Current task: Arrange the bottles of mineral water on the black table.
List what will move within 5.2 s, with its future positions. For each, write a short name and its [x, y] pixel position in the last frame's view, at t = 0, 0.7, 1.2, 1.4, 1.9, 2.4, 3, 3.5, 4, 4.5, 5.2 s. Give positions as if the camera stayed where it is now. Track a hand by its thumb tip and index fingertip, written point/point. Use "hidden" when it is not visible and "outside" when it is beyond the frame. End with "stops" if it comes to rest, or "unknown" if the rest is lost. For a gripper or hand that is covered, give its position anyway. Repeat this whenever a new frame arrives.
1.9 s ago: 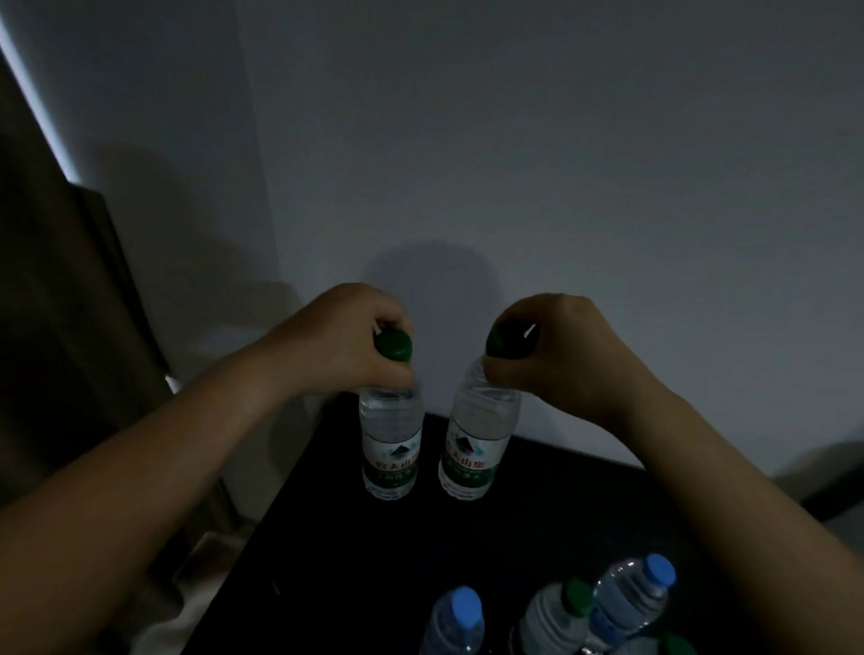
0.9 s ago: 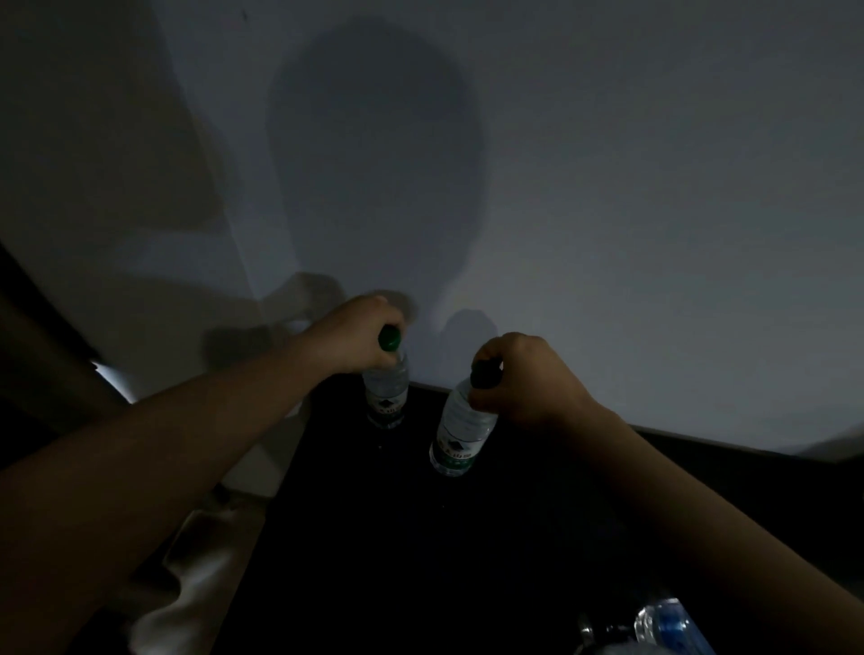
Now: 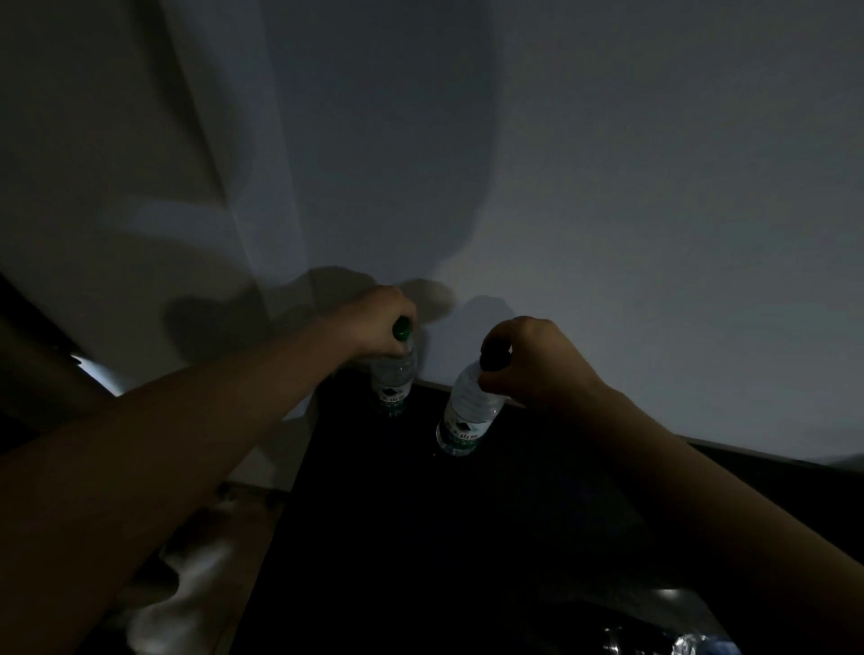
green-capped water bottle: [394, 374] [394, 378] [394, 377] [394, 376] [393, 382] [385, 353] stops
green-capped water bottle: [473, 406] [438, 378] [436, 381] [437, 381] [445, 388] stops
green-capped water bottle: outside outside outside outside outside outside outside outside outside outside [605, 644]
left hand: [402, 351]/[402, 333] [395, 335]/[392, 331] [397, 334]/[396, 329] [397, 333]/[397, 326] [411, 339]/[419, 321] [589, 597]/[597, 548] outside outside outside outside outside
right hand: [485, 371]/[487, 354] [445, 343]/[448, 330] [448, 347]/[448, 336] [447, 344]/[450, 318] [517, 433]/[521, 410] outside outside outside outside outside outside

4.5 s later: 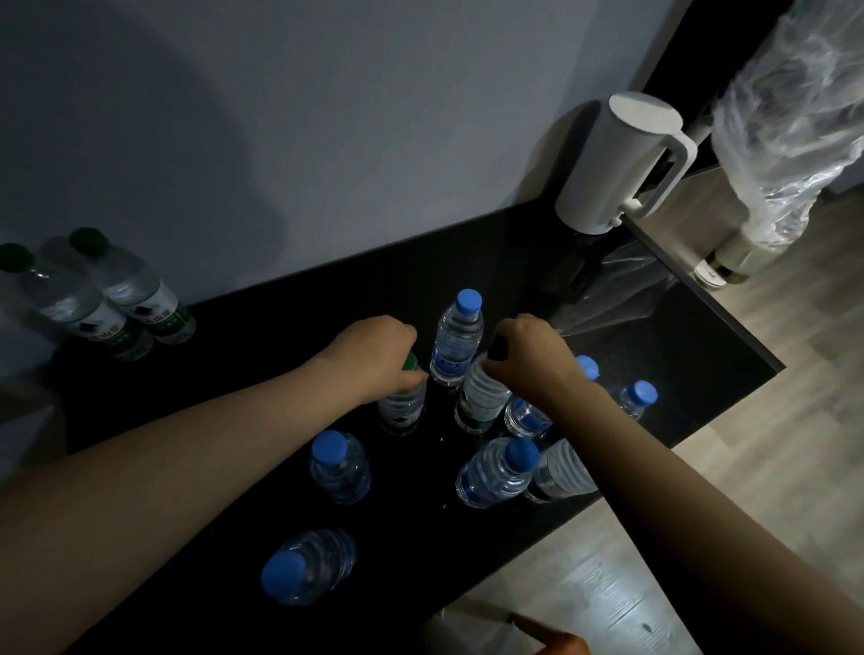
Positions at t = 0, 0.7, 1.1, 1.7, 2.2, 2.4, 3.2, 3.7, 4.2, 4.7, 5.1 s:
green-capped water bottle: [402, 398] [353, 388] [277, 353] [204, 287] [189, 276] [189, 278] stops
green-capped water bottle: [483, 390] [457, 385] [369, 345] [290, 309] [274, 303] [272, 301] [261, 268] [244, 263] stops
left hand: [425, 371]/[399, 361] [357, 374]/[346, 354] [264, 326]/[250, 311] [182, 253]/[166, 234] [162, 236]/[153, 224] [166, 241]/[150, 225] [170, 239]/[151, 232] [169, 236]/[157, 231] [167, 232]/[158, 228] [165, 232]/[160, 229] [172, 246]/[166, 220]
right hand: [490, 358]/[494, 350] [466, 358]/[451, 337] [363, 314]/[344, 286] [265, 267]/[249, 246] [248, 259]/[236, 246] [247, 259]/[235, 244] [236, 227]/[223, 209] [221, 220]/[210, 206] [217, 219]/[205, 208] [217, 220]/[202, 186] [282, 254]/[280, 237]

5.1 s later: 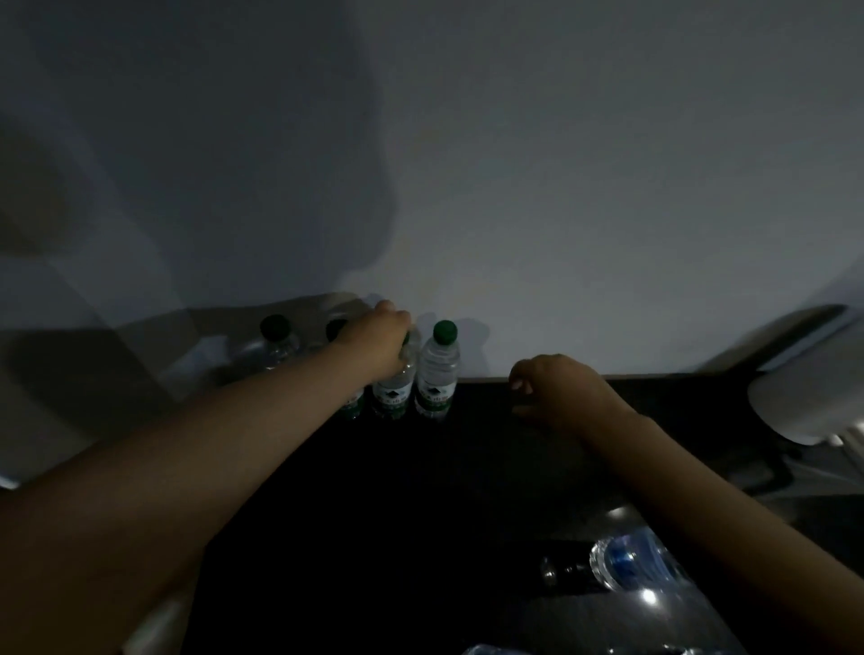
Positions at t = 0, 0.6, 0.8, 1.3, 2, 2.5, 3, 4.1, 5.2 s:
blue-capped water bottle: outside outside outside outside outside [499, 640] [501, 541] [487, 377] [484, 377]
blue-capped water bottle: outside outside outside outside outside outside outside [599, 485] [598, 443]
left hand: [406, 358]/[405, 329] [486, 518]/[490, 466] [551, 602]/[555, 533] outside outside outside [551, 562]/[567, 547] [519, 353]/[527, 345] [512, 343]/[520, 337]
right hand: [512, 406]/[509, 382] [607, 551]/[596, 513] [678, 628]/[664, 582] outside outside outside outside/[728, 643] [620, 461]/[618, 436] [616, 414]/[615, 393]

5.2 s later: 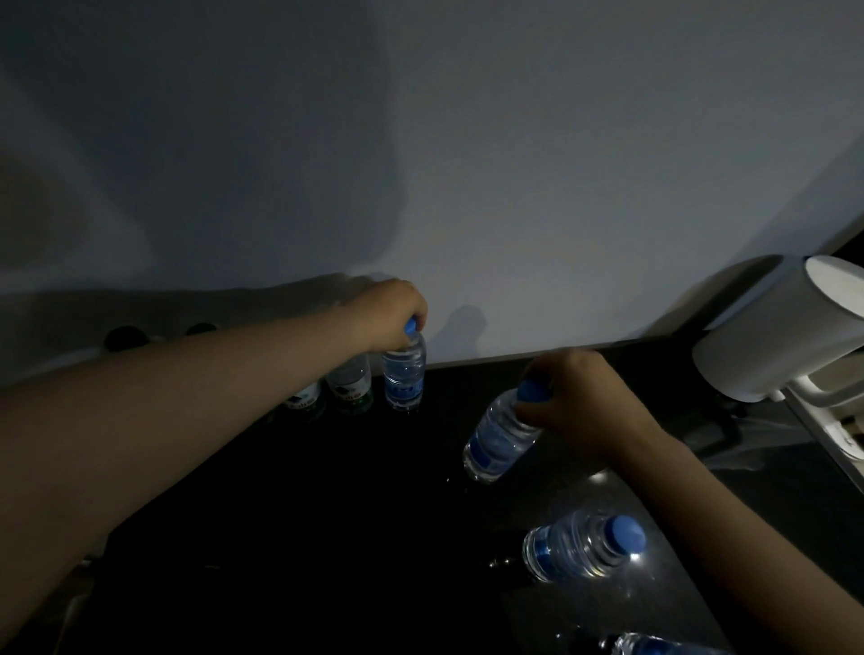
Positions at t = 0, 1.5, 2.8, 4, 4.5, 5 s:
blue-capped water bottle: [404, 369] [404, 368] [406, 367] [420, 374] stops
blue-capped water bottle: [502, 436] [462, 356] [461, 364] stops
left hand: [411, 332]/[422, 324] [414, 336]/[422, 323] [411, 327]/[420, 332] outside outside outside
right hand: [515, 404]/[516, 379] [460, 305]/[489, 306] [496, 348]/[515, 336] outside outside [628, 635]/[637, 597]

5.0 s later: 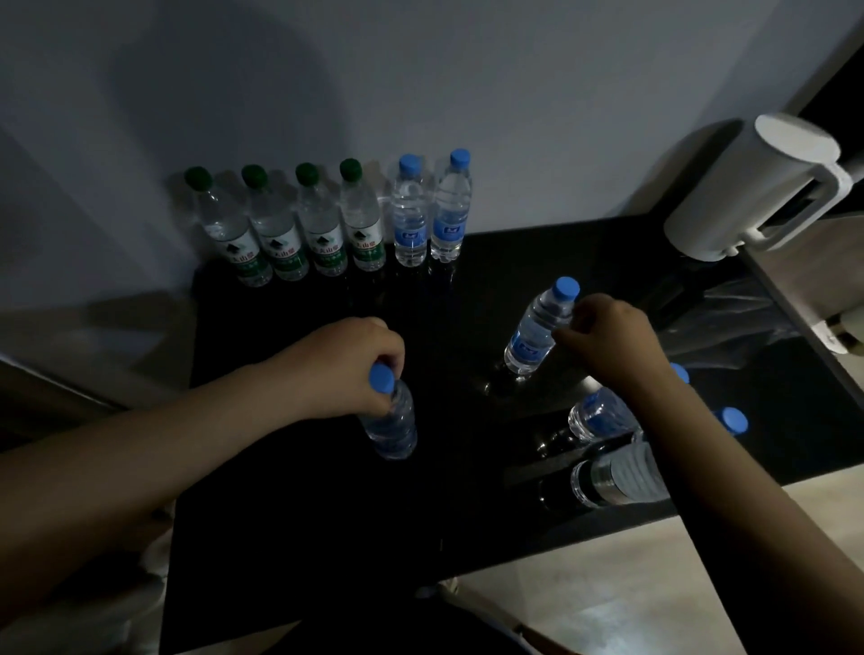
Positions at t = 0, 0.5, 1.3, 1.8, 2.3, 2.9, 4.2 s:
blue-capped water bottle: [390, 415] [439, 294] [506, 205] [507, 186] [499, 188] [495, 191] [494, 197]
blue-capped water bottle: [540, 328] [539, 329] [565, 265] [559, 245] [554, 230] [548, 199] [530, 200]
left hand: [387, 402]/[396, 385] [445, 264]/[454, 249] [518, 176]/[515, 165] [516, 163]/[516, 153] [511, 160]/[510, 154] [502, 162]/[501, 161] [508, 164]/[502, 159]
right hand: [558, 330]/[568, 315] [546, 300]/[565, 282] [578, 226]/[591, 212] [572, 205]/[582, 191] [566, 187]/[577, 176] [560, 153]/[570, 148] [565, 172]/[571, 158]

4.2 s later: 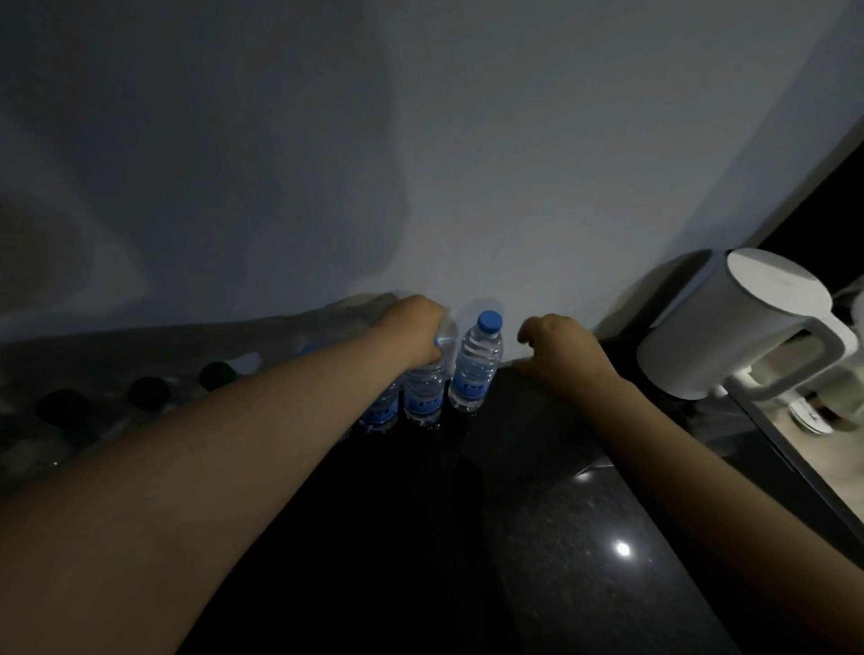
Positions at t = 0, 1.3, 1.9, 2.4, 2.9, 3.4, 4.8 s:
blue-capped water bottle: outside outside outside outside outside [527, 654] [527, 370]
green-capped water bottle: outside outside outside outside outside outside [603, 490]
left hand: [438, 348]/[431, 335] outside outside outside outside outside [562, 340]/[564, 328]
right hand: [513, 356]/[519, 332] outside outside outside outside outside [637, 465]/[641, 450]

